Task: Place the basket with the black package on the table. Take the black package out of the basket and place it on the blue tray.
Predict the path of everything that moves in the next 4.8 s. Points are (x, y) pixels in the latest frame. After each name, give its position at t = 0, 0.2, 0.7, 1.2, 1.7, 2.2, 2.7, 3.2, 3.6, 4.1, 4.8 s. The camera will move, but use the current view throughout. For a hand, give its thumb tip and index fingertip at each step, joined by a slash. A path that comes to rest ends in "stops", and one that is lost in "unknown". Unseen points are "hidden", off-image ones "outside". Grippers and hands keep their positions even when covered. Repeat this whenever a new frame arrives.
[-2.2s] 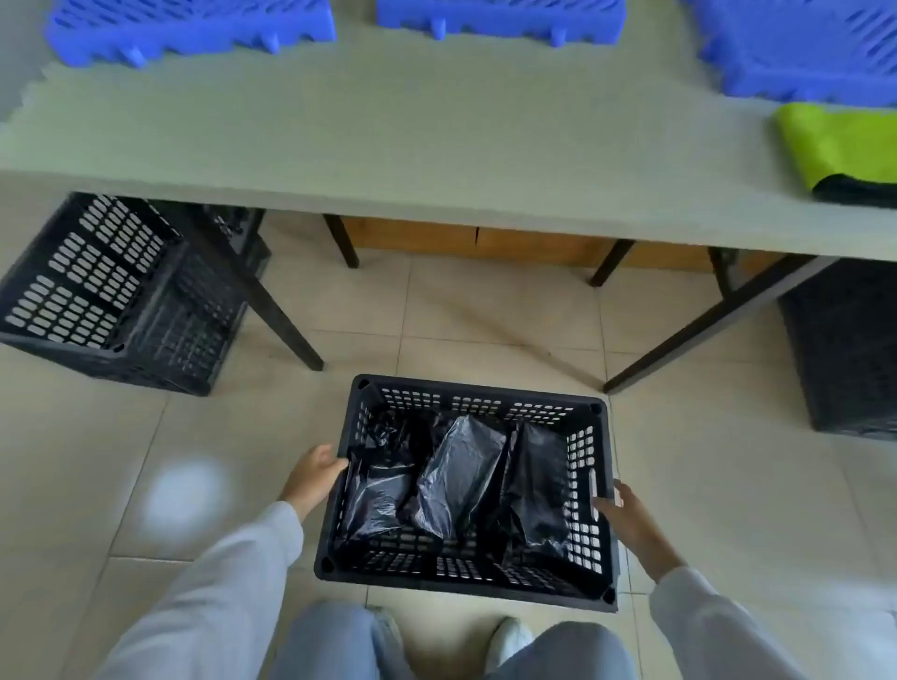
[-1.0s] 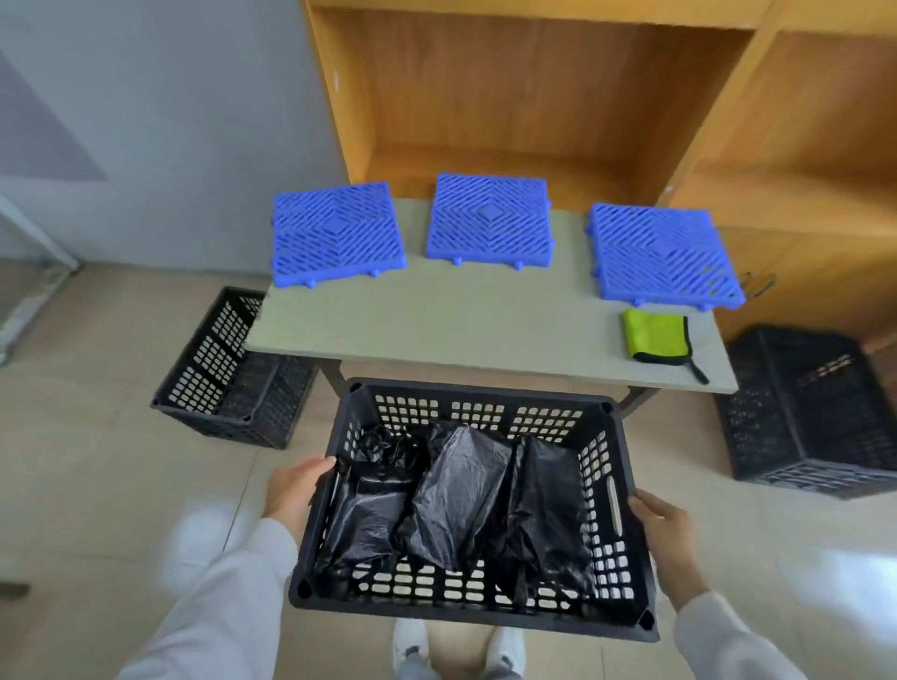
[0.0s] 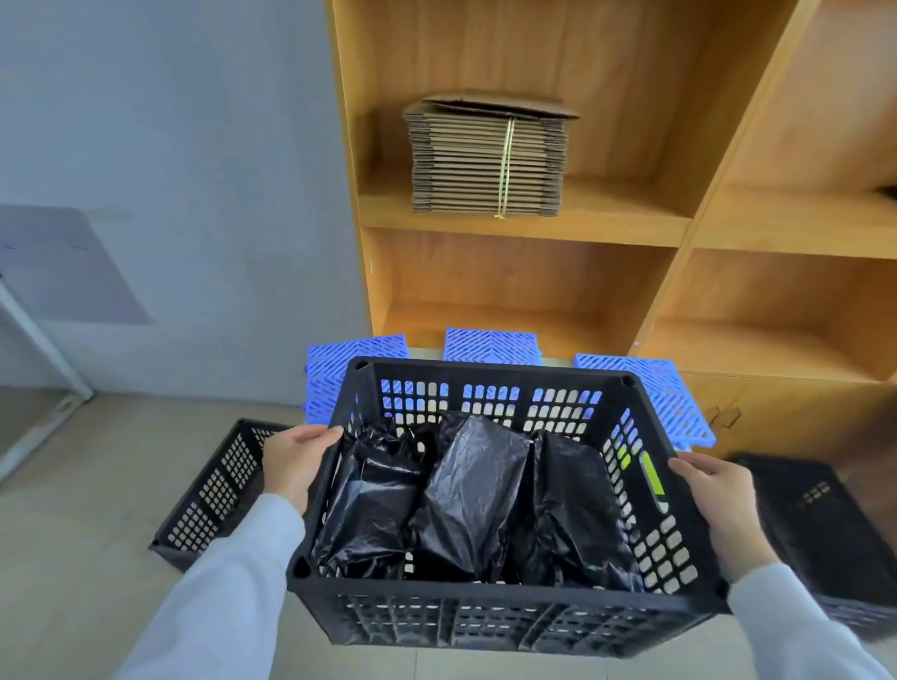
black plastic basket: (499, 505) (501, 492) (505, 468) (506, 457) (518, 449) stops
black package with small label scraps: (471, 496) (471, 496) (471, 496) (471, 496) (471, 496) (490, 431) (493, 434) (493, 400) (512, 405) (504, 396) (390, 312)
left hand: (342, 431)/(333, 429) (360, 414)/(349, 413) (389, 386)/(379, 388) (392, 376)/(384, 379) (404, 364)/(409, 357) (481, 405)/(463, 387) (492, 403)/(466, 384) (505, 369)/(477, 344) (490, 384)/(498, 371) (477, 374)/(462, 360) (362, 305)/(362, 307)
right hand: (667, 461)/(671, 455) (658, 440)/(658, 436) (644, 409)/(649, 410) (640, 396)/(646, 399) (571, 372)/(567, 369) (519, 399)/(524, 409) (519, 401)/(521, 405) (509, 357)/(500, 379) (528, 369)/(502, 383) (522, 366)/(506, 375) (429, 287)/(423, 299)

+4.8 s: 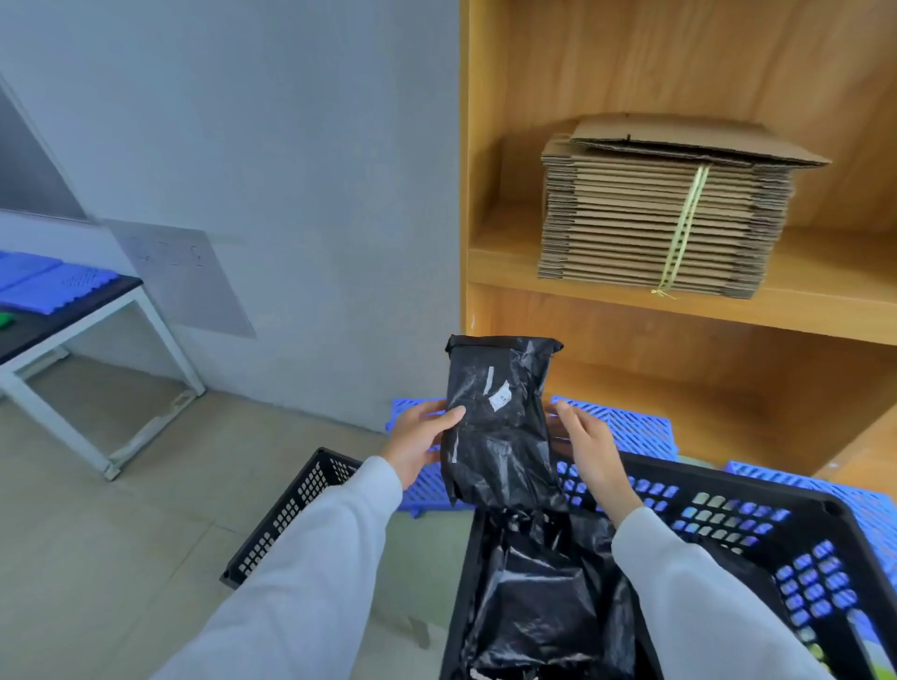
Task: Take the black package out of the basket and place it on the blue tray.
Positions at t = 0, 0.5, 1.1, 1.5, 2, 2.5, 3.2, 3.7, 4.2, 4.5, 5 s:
black package with small label scraps: (499, 423) (421, 421) (417, 454) (416, 452) (425, 457) stops
black package with white label strip: (535, 603) (535, 603) (535, 603) (535, 603) (535, 603) (535, 603) (567, 616) (557, 609) (609, 590) (641, 592) (666, 594)
left hand: (464, 412)/(463, 409) (400, 413)/(394, 411) (398, 450)/(393, 451) (394, 451)/(384, 445) (418, 421)/(423, 413) (553, 500)/(551, 501) (538, 597)/(522, 517) (564, 582)/(519, 535) (631, 568)/(596, 540) (646, 565)/(638, 563) (641, 565)/(631, 548)
right hand: (558, 401)/(545, 408) (507, 415)/(510, 432) (509, 416)/(515, 439) (500, 410)/(509, 431) (525, 405)/(516, 404) (619, 509)/(604, 513) (670, 568)/(654, 570) (666, 565)/(651, 572) (613, 521)/(587, 534) (638, 542)/(637, 543) (695, 545)/(669, 545)

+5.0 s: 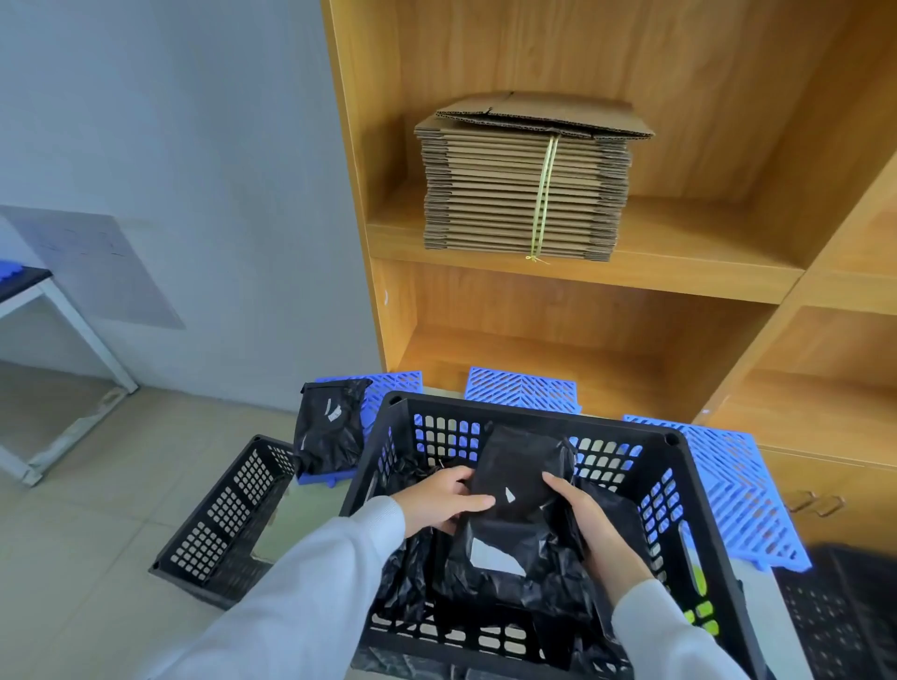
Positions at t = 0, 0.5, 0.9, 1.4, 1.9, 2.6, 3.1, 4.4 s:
black package with white label strip: (516, 519) (466, 430) (386, 342) (368, 358) (389, 409) (388, 410) (386, 396) (386, 396)
black package with half-torn label: (617, 540) (617, 540) (617, 540) (617, 540) (617, 540) (617, 540) hidden (607, 576)
left hand: (494, 496)/(493, 484) (436, 418)/(439, 405) (354, 338)/(357, 333) (346, 355)/(345, 351) (376, 406)/(371, 404) (365, 415)/(358, 413) (367, 372)/(368, 378) (558, 534)/(549, 528)
right hand: (538, 474)/(532, 481) (512, 417)/(503, 420) (458, 366)/(446, 364) (463, 372)/(463, 384) (459, 374)/(462, 389) (459, 376)/(459, 388) (458, 362)/(452, 363) (599, 529)/(597, 518)

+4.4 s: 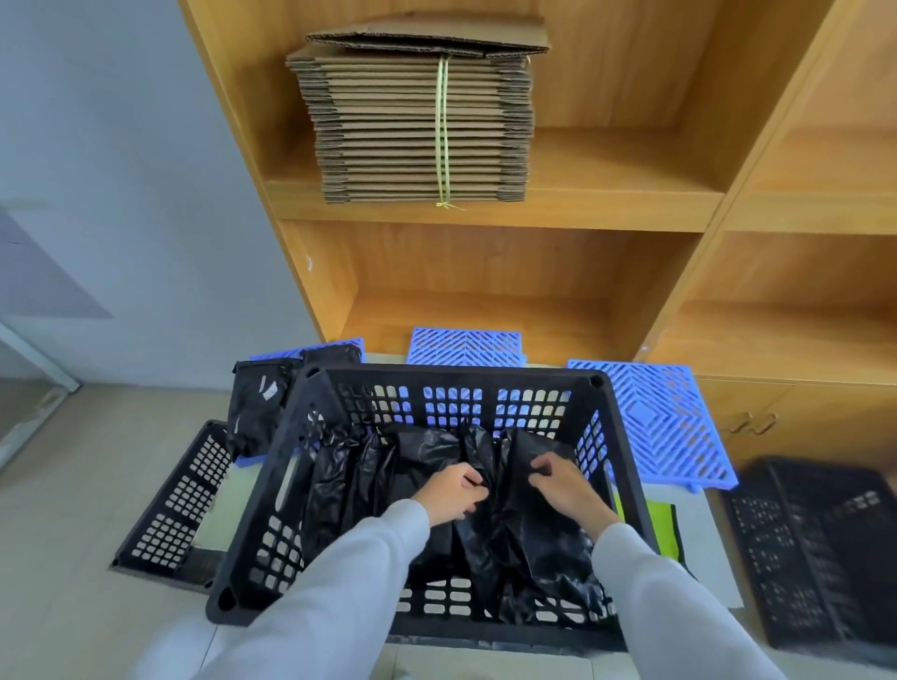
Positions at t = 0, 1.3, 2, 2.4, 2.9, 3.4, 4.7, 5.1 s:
black package with half-torn label: (547, 519) (486, 504) (418, 496) (426, 478) (426, 373) (428, 295) (432, 361) (424, 350)
left hand: (487, 488)/(481, 482) (468, 495)/(450, 478) (404, 490)/(415, 478) (390, 458)/(387, 446) (384, 354)/(391, 351) (400, 286)/(400, 289) (410, 342)/(403, 341) (404, 326)/(406, 318)
right hand: (530, 477)/(531, 466) (481, 444)/(502, 438) (439, 470)/(443, 460) (451, 446)/(444, 436) (486, 356)/(471, 362) (517, 330)/(508, 332) (513, 344)/(513, 350) (513, 328)/(512, 326)

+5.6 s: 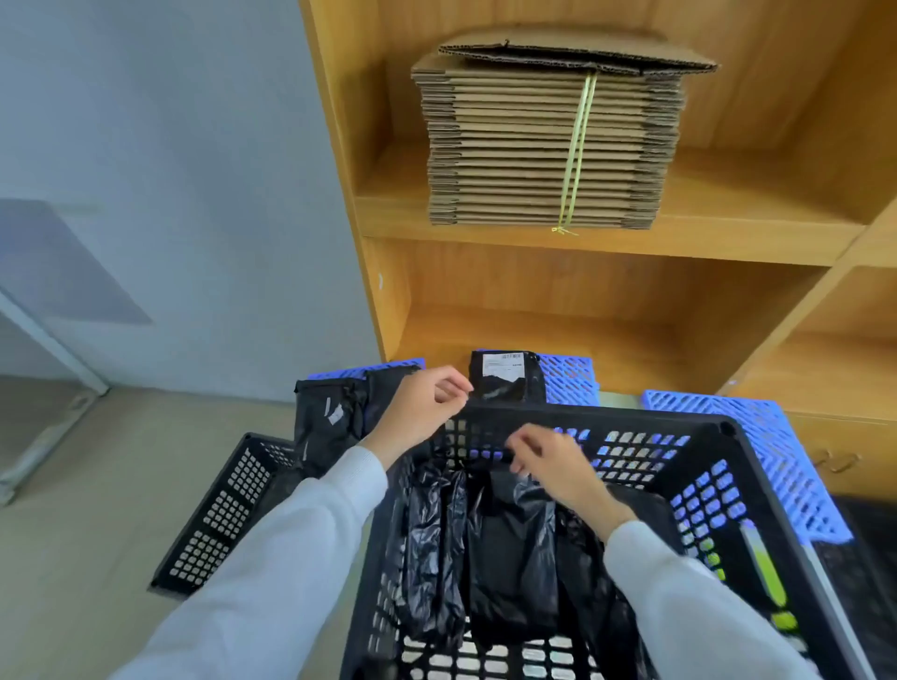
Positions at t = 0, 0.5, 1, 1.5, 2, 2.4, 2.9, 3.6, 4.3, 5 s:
black package with cracked label: (435, 554) (437, 558) (441, 546) (486, 525) (553, 509) (559, 510) (624, 480) (790, 400) (722, 438) (712, 455)
left hand: (464, 398)/(471, 394) (447, 435)/(457, 427) (443, 433)/(453, 424) (461, 430)/(470, 426) (515, 480)/(496, 471) (522, 487)/(507, 461) (559, 427)/(552, 434) (672, 382)/(650, 373) (669, 376)/(647, 390) (657, 381)/(653, 407)
right hand: (514, 442)/(510, 453) (409, 533)/(443, 500) (456, 526)/(453, 525) (508, 505)/(495, 493) (598, 496)/(588, 480) (589, 502)/(583, 488) (633, 488)/(642, 464) (814, 397)/(814, 389) (739, 442)/(738, 443) (737, 451)/(753, 442)

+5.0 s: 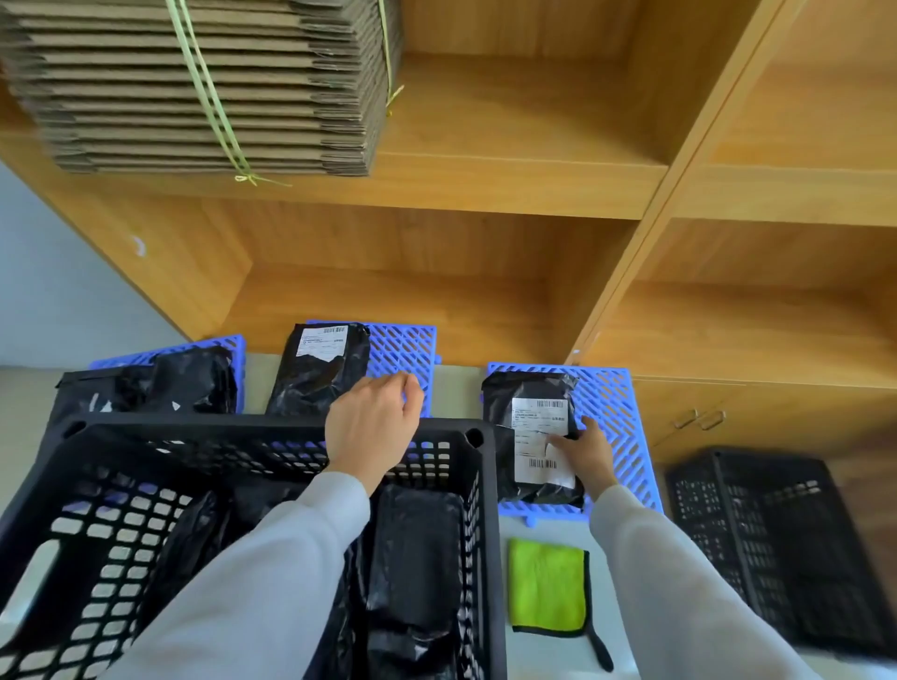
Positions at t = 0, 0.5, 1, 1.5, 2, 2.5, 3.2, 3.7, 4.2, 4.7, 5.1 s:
black package with cracked label: (534, 439) (493, 434) stops
black package with intact label: (264, 502) (264, 502) (264, 502) (264, 502) (199, 604) (178, 614) (153, 626) (135, 632) (107, 654) (97, 626) (159, 594)
left hand: (405, 379)/(396, 412) (361, 419)/(366, 429) (202, 487)/(211, 496) (214, 539)/(221, 532) (250, 544)/(248, 519) (248, 541)/(241, 506) (232, 570)/(222, 498) (191, 553)/(229, 537) (174, 578)/(195, 534) (145, 543)/(176, 504) (135, 477)/(204, 453)
right hand: (549, 438)/(576, 423) (535, 396)/(526, 401) (391, 463)/(379, 466) (311, 544)/(303, 548) (263, 556)/(266, 558) (260, 568)/(266, 559) (227, 570)/(227, 569) (210, 551)/(246, 519) (134, 609)/(269, 513) (181, 604)/(213, 574) (234, 569)/(283, 545)

